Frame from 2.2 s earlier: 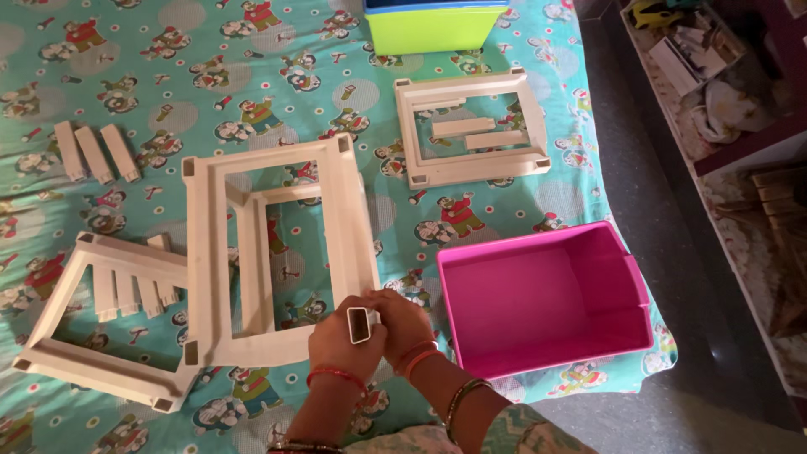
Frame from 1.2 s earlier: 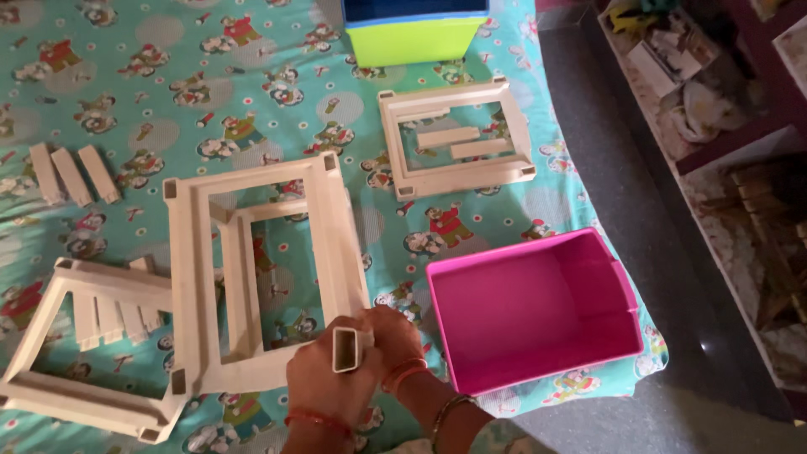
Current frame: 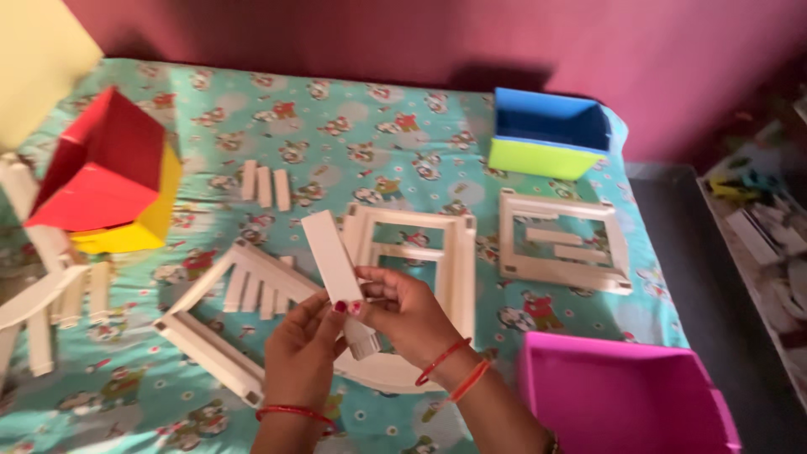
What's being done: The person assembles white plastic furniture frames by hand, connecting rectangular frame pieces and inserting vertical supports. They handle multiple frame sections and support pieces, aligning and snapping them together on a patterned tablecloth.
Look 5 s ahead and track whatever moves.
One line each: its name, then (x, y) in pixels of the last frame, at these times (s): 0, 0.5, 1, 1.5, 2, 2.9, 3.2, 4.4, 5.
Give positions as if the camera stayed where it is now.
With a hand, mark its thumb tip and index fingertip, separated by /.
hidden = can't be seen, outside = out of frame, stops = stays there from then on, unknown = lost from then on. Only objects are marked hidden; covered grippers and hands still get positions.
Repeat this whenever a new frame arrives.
white plastic support post: (339, 280) (201, 277) (139, 231) (193, 180) (233, 181) (253, 222) (246, 207) (245, 194) (245, 194)
left hand: (336, 308)/(335, 292) (117, 343)/(140, 317) (41, 278)/(66, 260) (130, 202)/(142, 190) (192, 186)/(197, 177) (241, 225)/(244, 211) (230, 207)/(234, 192) (198, 217)/(209, 197) (247, 288)/(262, 266)
right hand: (354, 308)/(353, 273) (126, 362)/(153, 305) (38, 290)/(78, 240) (136, 195)/(156, 170) (203, 183)/(215, 174) (244, 218)/(251, 209) (235, 198)/(241, 188) (192, 213)/(195, 194) (241, 293)/(244, 263)

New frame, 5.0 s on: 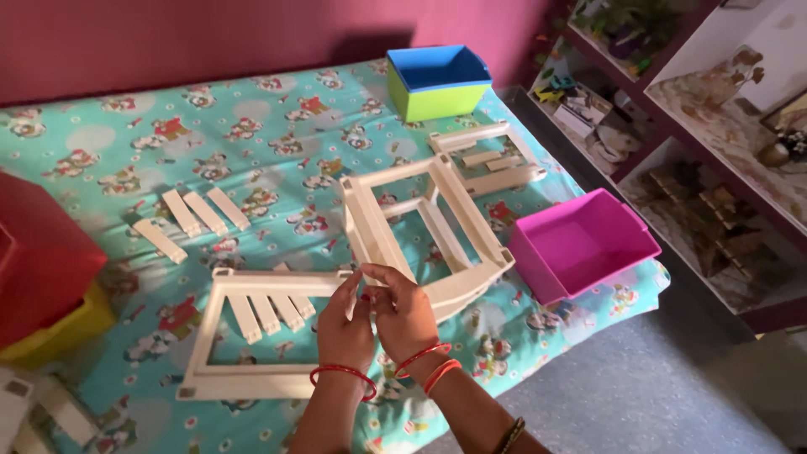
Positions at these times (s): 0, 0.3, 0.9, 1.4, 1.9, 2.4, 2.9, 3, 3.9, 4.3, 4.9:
white rectangular plastic frame: (425, 233) (425, 233) (425, 233) (434, 214) (444, 225) (446, 229) (449, 231) (449, 230) (466, 235) (471, 242) (474, 237)
left hand: (364, 298)/(359, 273) (407, 312)/(397, 288) (429, 304)/(413, 279) (439, 296)/(418, 278) (420, 302)/(423, 290) (426, 301)/(423, 292) (420, 301)/(421, 292) (424, 301)/(420, 292) (525, 271)/(504, 250) (541, 282)/(512, 247) (537, 267)/(538, 246)
right hand: (382, 297)/(365, 270) (418, 304)/(409, 281) (447, 293)/(436, 263) (442, 292)/(431, 253) (437, 301)/(433, 255) (431, 302)/(430, 253) (432, 301)/(433, 252) (433, 300)/(433, 252) (525, 272)/(533, 230) (542, 276)/(539, 246) (540, 275)/(536, 255)

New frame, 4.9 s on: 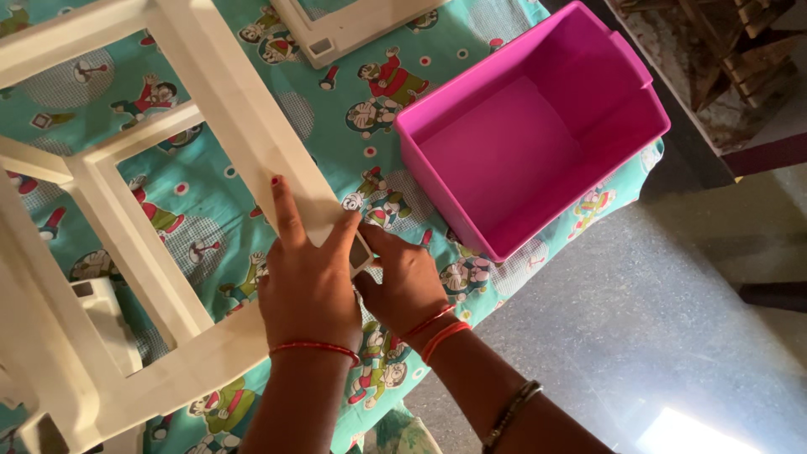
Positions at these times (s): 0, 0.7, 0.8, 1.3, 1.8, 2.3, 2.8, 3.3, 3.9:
white rectangular plastic frame: (145, 208) (142, 219) (140, 219) (147, 220) (157, 218) (167, 216) (152, 217) (37, 211) outside
left hand: (340, 267)/(351, 212) (330, 278)/(342, 225) (330, 269)/(344, 224) (323, 283)/(340, 234) (322, 261)/(335, 207) (332, 267)/(343, 222) (319, 244)/(333, 203) (313, 300)/(268, 151) (224, 209)/(106, 51)
right hand: (355, 277)/(353, 229) (338, 277)/(344, 234) (337, 278)/(344, 236) (335, 290)/(340, 241) (328, 284)/(335, 244) (329, 270)/(338, 239) (343, 264)/(342, 241) (390, 252)/(356, 182) (241, 203)/(198, 93)

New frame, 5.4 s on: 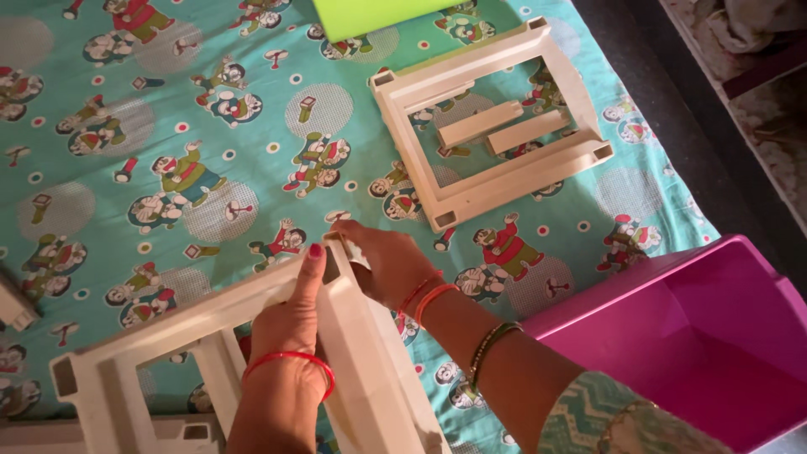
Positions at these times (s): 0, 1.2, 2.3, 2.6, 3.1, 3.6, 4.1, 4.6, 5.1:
white rectangular plastic frame: (246, 385) outside (300, 426) (315, 420) (280, 437) outside outside outside outside
left hand: (315, 248)/(308, 278) (18, 433)/outside (142, 376)/(145, 340) (161, 374)/(164, 343) (110, 394)/(96, 357) outside outside outside outside
right hand: (342, 265)/(331, 228) (59, 413)/(26, 358) (97, 411)/(114, 362) (62, 421)/(82, 374) (34, 440)/(74, 385) outside outside outside outside

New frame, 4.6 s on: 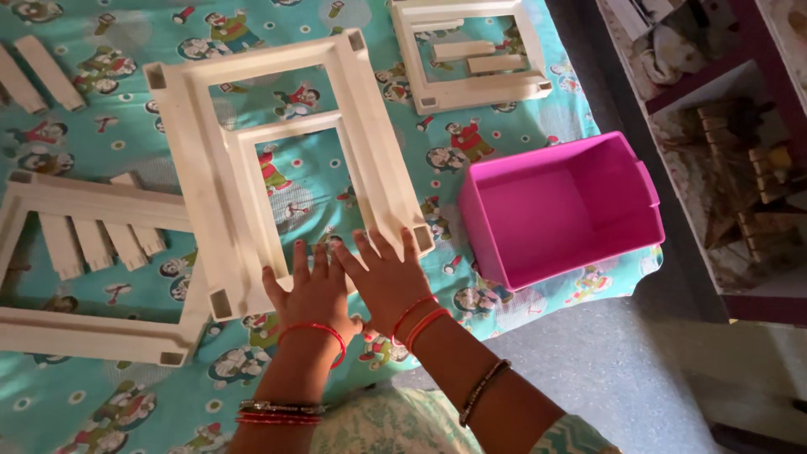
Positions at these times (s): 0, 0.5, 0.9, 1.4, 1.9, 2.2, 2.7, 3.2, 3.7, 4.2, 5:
white rectangular plastic frame: (288, 174) (300, 177) (307, 208) (217, 178) outside hidden hidden outside outside outside outside
left hand: (356, 325)/(334, 248) (333, 296)/(341, 259) (324, 334)/(337, 286) (262, 369)/(279, 293) outside unknown
right hand: (368, 339)/(341, 244) (373, 279)/(355, 256) (377, 321)/(347, 279) (339, 359)/(291, 313) outside unknown

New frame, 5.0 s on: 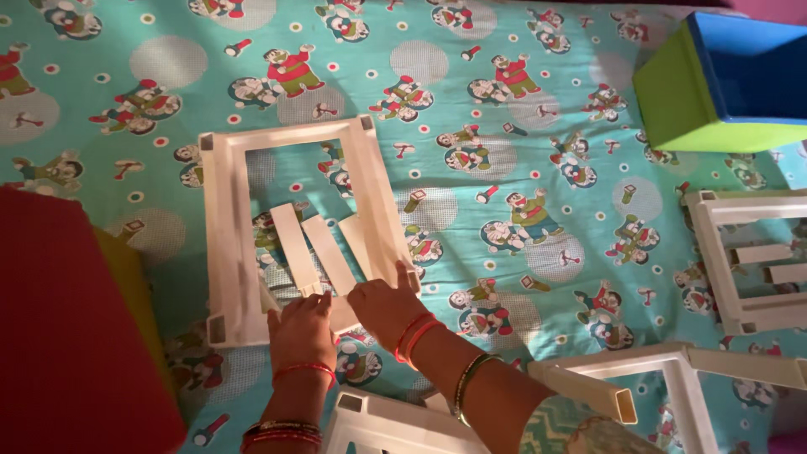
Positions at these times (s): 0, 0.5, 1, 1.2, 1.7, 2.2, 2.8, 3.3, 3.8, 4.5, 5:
left hand: (327, 329)/(326, 293) (327, 321)/(316, 279) (338, 362)/(319, 293) (351, 430)/(332, 358) outside unknown
right hand: (375, 315)/(358, 297) (371, 311)/(345, 281) (388, 383)/(334, 318) outside/(351, 414) unknown

